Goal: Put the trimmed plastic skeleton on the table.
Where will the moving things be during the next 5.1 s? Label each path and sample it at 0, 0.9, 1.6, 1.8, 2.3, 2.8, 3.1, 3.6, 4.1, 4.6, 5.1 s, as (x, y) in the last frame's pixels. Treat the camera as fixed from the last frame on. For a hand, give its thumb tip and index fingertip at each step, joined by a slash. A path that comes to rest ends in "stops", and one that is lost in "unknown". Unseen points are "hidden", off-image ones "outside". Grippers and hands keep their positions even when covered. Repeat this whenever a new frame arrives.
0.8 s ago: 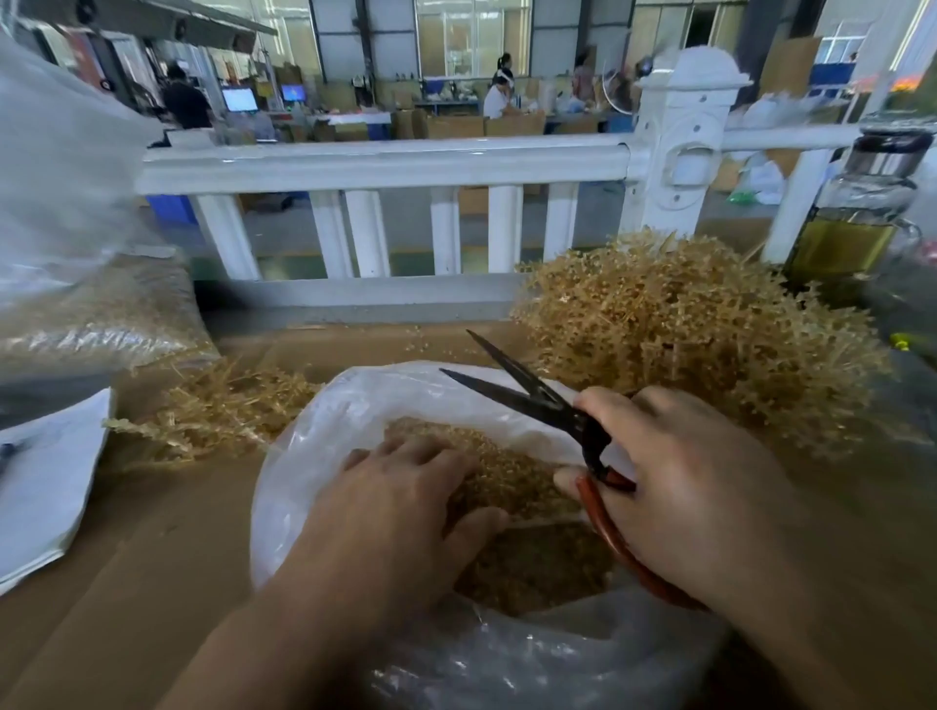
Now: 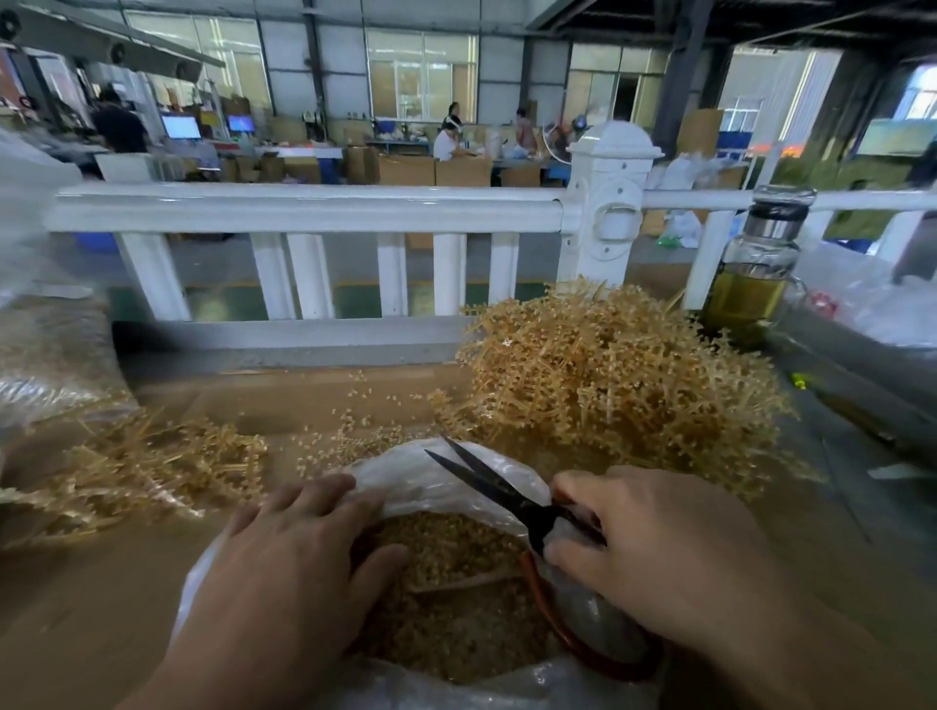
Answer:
golden plastic skeleton sprue: hidden hidden hidden hidden (559, 286) (555, 316) (494, 357) (463, 410) (447, 498) (454, 487) (549, 395)
open white plastic bag of golden beads: (432, 586) (411, 580) stops
left hand: (414, 536)/(395, 466) (417, 515)/(388, 460) (405, 516)/(391, 508) (400, 536)/(382, 528) (398, 525)/(368, 511) (411, 513)/(382, 500) (417, 478)/(420, 466) (395, 539)/(411, 443) (458, 560)/(455, 515) (452, 539)/(437, 513) (430, 488)/(400, 428)
right hand: (532, 528)/(554, 491) (456, 418)/(461, 415) (510, 331)/(517, 355) (536, 343)/(540, 366) (604, 243)/(584, 247) (596, 276)/(585, 277) (543, 316)/(522, 321) (489, 362)/(457, 370) (456, 403)/(425, 423) (459, 408)/(458, 465) (586, 361)/(566, 369)

